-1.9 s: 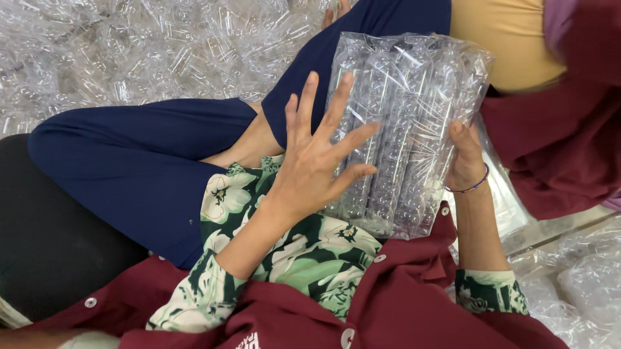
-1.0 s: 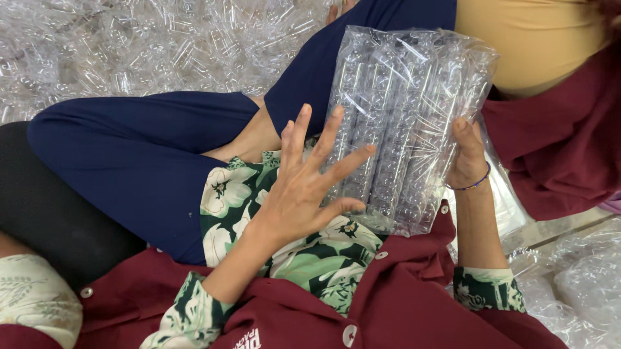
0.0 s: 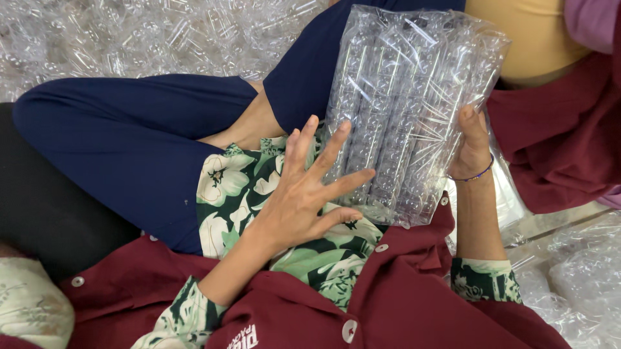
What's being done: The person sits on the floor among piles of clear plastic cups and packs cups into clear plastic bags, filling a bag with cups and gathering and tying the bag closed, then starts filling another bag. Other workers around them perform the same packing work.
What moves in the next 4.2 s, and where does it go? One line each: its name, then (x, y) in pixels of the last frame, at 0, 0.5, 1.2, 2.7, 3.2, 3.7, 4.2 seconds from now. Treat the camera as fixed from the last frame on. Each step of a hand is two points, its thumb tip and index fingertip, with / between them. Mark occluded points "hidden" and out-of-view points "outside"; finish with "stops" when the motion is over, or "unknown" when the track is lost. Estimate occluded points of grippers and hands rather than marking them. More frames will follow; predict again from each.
left hand: (359, 215)/(368, 176) (354, 222)/(364, 190) (346, 243)/(349, 218) (338, 150)/(337, 110) (326, 149)/(337, 114) (321, 148)/(335, 115) (320, 147)/(336, 111)

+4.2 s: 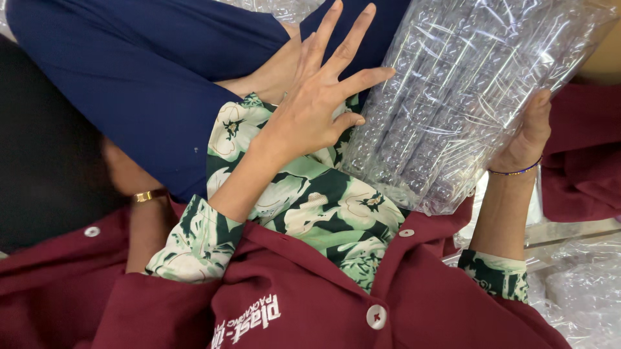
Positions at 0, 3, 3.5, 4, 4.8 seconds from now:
clear bag filled with stacked cups: (470, 95) outside outside outside hidden
empty clear plastic bag: hidden (465, 152) (465, 152) (479, 182) outside
right hand: (544, 97)/(510, 77) outside (470, 222)/(521, 210) (551, 132)/(573, 106) outside

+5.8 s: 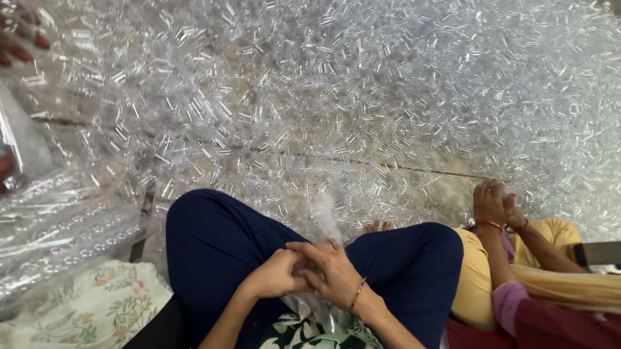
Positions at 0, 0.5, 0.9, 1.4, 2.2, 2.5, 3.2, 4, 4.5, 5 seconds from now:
empty clear plastic bag: (322, 262) (308, 271) (291, 269) (252, 281) (291, 253) (328, 243) (330, 216) (354, 193) (320, 180) (324, 212)
left hand: (309, 288)/(312, 269) (305, 270)/(305, 265) (327, 290)/(329, 282) (331, 318)/(335, 306) (326, 306)/(323, 298) (353, 297)/(350, 291) (321, 192)/(337, 193) (353, 161)/(342, 182) (329, 171)/(328, 186) (322, 192)/(328, 213)
right hand: (305, 276)/(291, 247) (341, 272)/(338, 247) (335, 294)/(333, 263) (346, 321)/(339, 295) (358, 281)/(356, 274) (372, 260)/(365, 256) (348, 235)/(345, 234) (368, 197)/(359, 203) (340, 191)/(334, 190) (372, 176)/(361, 181)

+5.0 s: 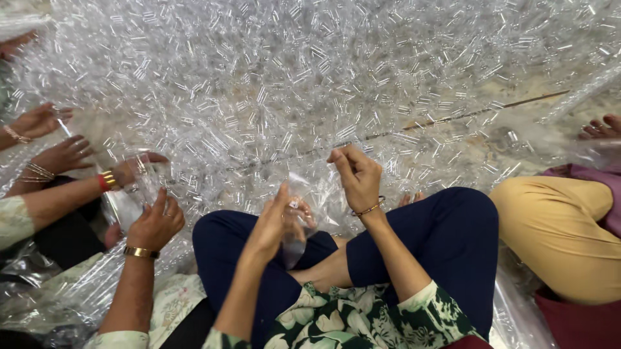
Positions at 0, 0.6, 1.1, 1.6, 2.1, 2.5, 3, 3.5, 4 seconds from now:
empty clear plastic bag: (310, 202) (292, 197) (284, 205) (282, 217) (272, 210) (262, 209) (257, 239) (251, 241) (240, 236)
left hand: (285, 186)/(306, 203) (279, 191)/(273, 197) (286, 196)/(275, 214) (294, 195)/(279, 217) (291, 201)/(286, 210) (294, 198)/(282, 225) (303, 220)/(307, 214) (299, 214)/(298, 216) (295, 211)/(295, 211)
right hand: (339, 153)/(335, 161) (326, 175)/(322, 166) (288, 224)/(290, 196) (300, 201)/(310, 199) (300, 212)/(307, 200) (299, 214)/(305, 204) (315, 203)/(301, 182) (313, 207)/(304, 192) (309, 212)/(304, 200)

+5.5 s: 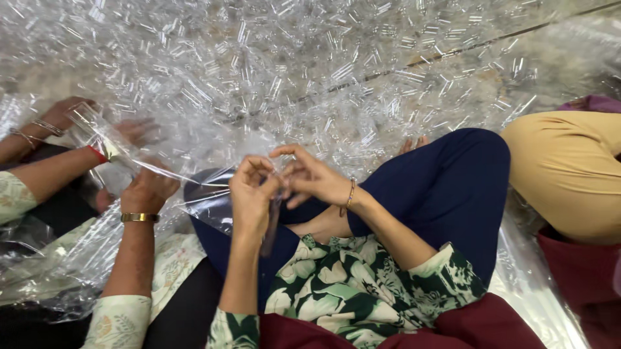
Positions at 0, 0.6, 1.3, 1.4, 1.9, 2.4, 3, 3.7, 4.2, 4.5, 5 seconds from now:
empty clear plastic bag: (225, 184) (269, 166) (265, 163) (261, 168) (271, 218) (208, 298) (191, 234) stops
stack of clear plastic cups: hidden hidden hidden hidden hidden hidden hidden (259, 126) (289, 130) (294, 130) (277, 125)
left hand: (282, 180)/(273, 171) (234, 176)/(232, 171) (236, 190)/(244, 154) (257, 194)/(266, 158) (369, 265)/(406, 231) (267, 122)/(266, 76) (265, 119)/(268, 103) (262, 126)/(260, 115) (294, 132)/(288, 114) (288, 121)/(293, 115) (273, 113)/(275, 110)
right hand: (291, 185)/(280, 159) (333, 141)/(324, 119) (335, 155)/(327, 135) (322, 175)/(308, 165) (267, 203)/(250, 157) (250, 316)/(233, 304) (335, 133)/(328, 109) (305, 164)/(295, 152) (301, 134)/(304, 114) (313, 110)/(315, 101) (331, 120)/(333, 112)

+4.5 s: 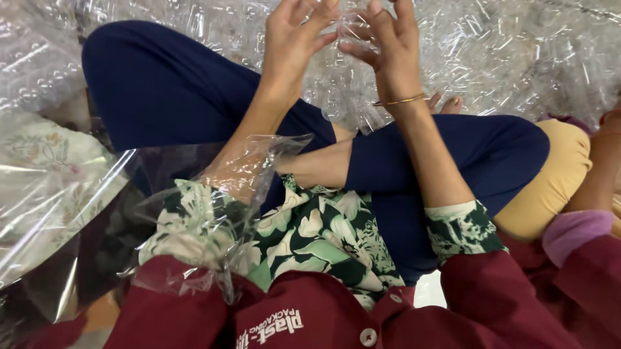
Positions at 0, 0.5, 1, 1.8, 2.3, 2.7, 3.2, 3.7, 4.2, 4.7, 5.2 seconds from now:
stack of clear plastic cups: (325, 19) outside outside (305, 36) (325, 70) (322, 62) (323, 62) (309, 47) (316, 62) (320, 77) (331, 14)
left hand: (330, 2)/outside outside outside outside (347, 9)/(356, 26) (328, 3)/(341, 6) outside/(344, 15) outside (338, 18)/outside outside outside
right hand: (377, 5)/outside (370, 25)/(374, 11) (354, 34)/outside (336, 40)/(333, 12) (414, 23)/outside (380, 5)/outside (403, 12)/(396, 1) (351, 53)/(349, 28) outside (398, 5)/outside (326, 84)/(346, 25)

